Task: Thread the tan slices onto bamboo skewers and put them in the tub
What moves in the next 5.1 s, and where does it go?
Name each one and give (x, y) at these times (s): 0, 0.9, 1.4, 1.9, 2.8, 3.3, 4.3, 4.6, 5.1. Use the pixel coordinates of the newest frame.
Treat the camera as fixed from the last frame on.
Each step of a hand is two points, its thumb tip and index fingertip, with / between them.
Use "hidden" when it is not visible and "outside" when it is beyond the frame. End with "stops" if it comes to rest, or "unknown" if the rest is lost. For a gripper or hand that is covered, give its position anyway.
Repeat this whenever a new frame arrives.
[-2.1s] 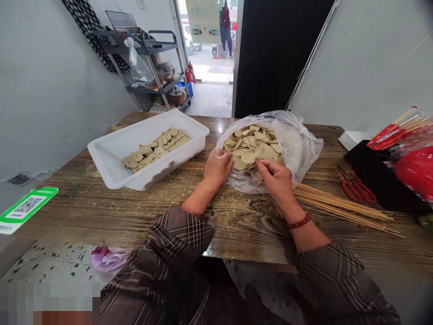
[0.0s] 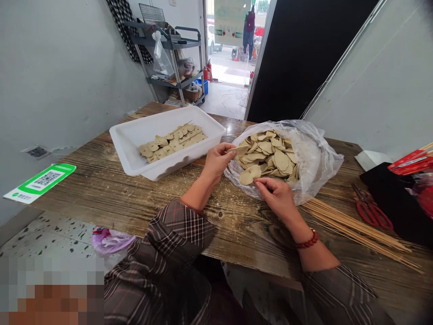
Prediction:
bamboo skewer with tan slices: (250, 174) (249, 173) (250, 173) (252, 171) (252, 169) (246, 165) (276, 157) (280, 154) (279, 153)
tan slice: (239, 151) (237, 155) (243, 155) (250, 159) (251, 157) (244, 155) hidden hidden hidden
left hand: (239, 152)/(237, 151) (240, 153)/(236, 153) (243, 155)/(238, 154) (249, 159)/(244, 158) (253, 159)/(253, 157) (246, 153)/(246, 153) (239, 156)/(240, 156) (253, 162)/(253, 158) (251, 150)/(251, 154)
right hand: (257, 184)/(252, 184) (258, 184)/(252, 183) (258, 183)/(253, 182) (259, 181)/(254, 182) (258, 180)/(253, 182) (257, 183)/(251, 182) (282, 169)/(276, 170) stops

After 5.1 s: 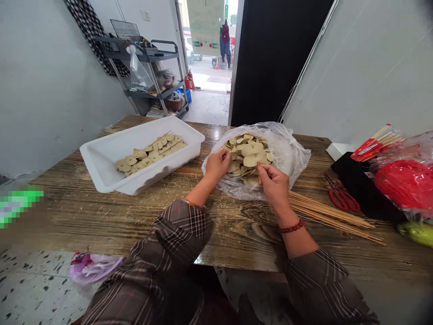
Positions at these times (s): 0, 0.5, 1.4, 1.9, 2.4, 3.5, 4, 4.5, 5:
bamboo skewer with tan slices: (253, 155) (251, 157) (237, 167) (228, 177) (228, 176) (229, 175) stops
tan slice: hidden (224, 163) (216, 160) (209, 154) (211, 153) (212, 156) (214, 158) (216, 160) (216, 162)
left hand: (230, 155)/(231, 158) (219, 168)/(217, 160) (215, 159)/(208, 159) (208, 156)/(205, 154) (209, 157)/(207, 155) (210, 155)/(207, 156) (213, 157)/(209, 158) (215, 159)/(211, 159) (212, 152)/(216, 158)
right hand: (258, 167)/(254, 170) (256, 169)/(252, 171) (245, 178)/(242, 181) (238, 188)/(236, 190) (238, 188)/(236, 190) (240, 188)/(236, 188) stops

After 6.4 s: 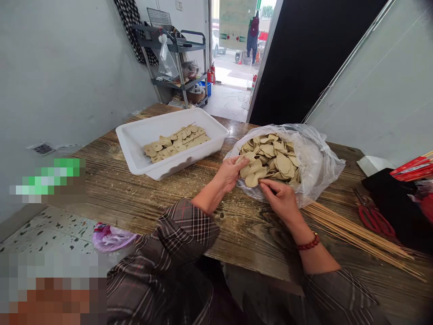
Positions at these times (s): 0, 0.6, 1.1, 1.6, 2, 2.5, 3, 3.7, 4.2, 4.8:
bamboo skewer with tan slices: (253, 171) (273, 158) (269, 161) (269, 162) (269, 162) (260, 166) (254, 173) stops
tan slice: hidden (245, 164) (247, 162) (247, 162) (240, 160) (237, 155) (234, 149) (236, 149) stops
left hand: (254, 161)/(253, 161) (241, 159)/(241, 157) (243, 163)/(243, 167) (240, 163)/(241, 167) (240, 157)/(238, 159) (237, 157)/(236, 153) (232, 149)/(230, 146) (234, 150)/(233, 149) (238, 154)/(237, 151) (233, 152)/(231, 150)
right hand: (262, 185)/(256, 183) (280, 175)/(275, 174) (275, 177)/(270, 176) (275, 176)/(270, 176) (275, 177)/(269, 177) (271, 181)/(265, 180) (267, 189)/(261, 190) stops

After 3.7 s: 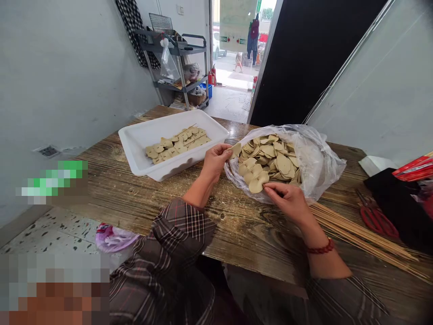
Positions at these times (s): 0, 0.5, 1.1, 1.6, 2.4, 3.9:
tan slice: (236, 150) (240, 153) (237, 152) (240, 154) (241, 155) (241, 158)
left hand: (234, 151)/(233, 149) (238, 154)/(237, 152) (234, 152)/(231, 151) (238, 154)/(234, 153) (238, 155)/(234, 154) (238, 148)/(249, 152)

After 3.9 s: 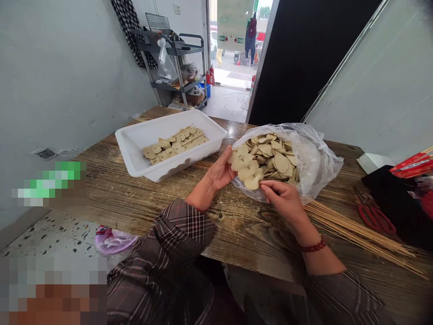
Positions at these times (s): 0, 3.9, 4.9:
bamboo skewer with tan slices: (247, 169) (171, 150) hidden
left hand: (235, 148)/(246, 151) (264, 185)/(265, 177) (258, 166)/(256, 163)
right hand: (261, 187)/(255, 187) (219, 134)/(216, 134) (329, 228)/(322, 223)

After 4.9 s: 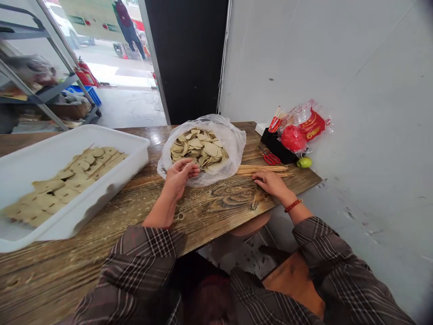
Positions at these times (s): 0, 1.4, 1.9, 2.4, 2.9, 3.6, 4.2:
bamboo skewer: hidden (226, 181) (222, 179) (213, 182) stops
tan slice: hidden (200, 164) (197, 169) (185, 164) (183, 164) (187, 164) (190, 165)
left hand: (194, 163)/(193, 161) (200, 172)/(203, 167) (195, 174)/(195, 171) (180, 164)/(177, 165) (181, 163)/(173, 163) (184, 163)/(178, 164) (189, 165)/(184, 165)
right hand: (256, 181)/(253, 180) (207, 155)/(206, 155) (203, 163)/(201, 166) (197, 172)/(196, 175) stops

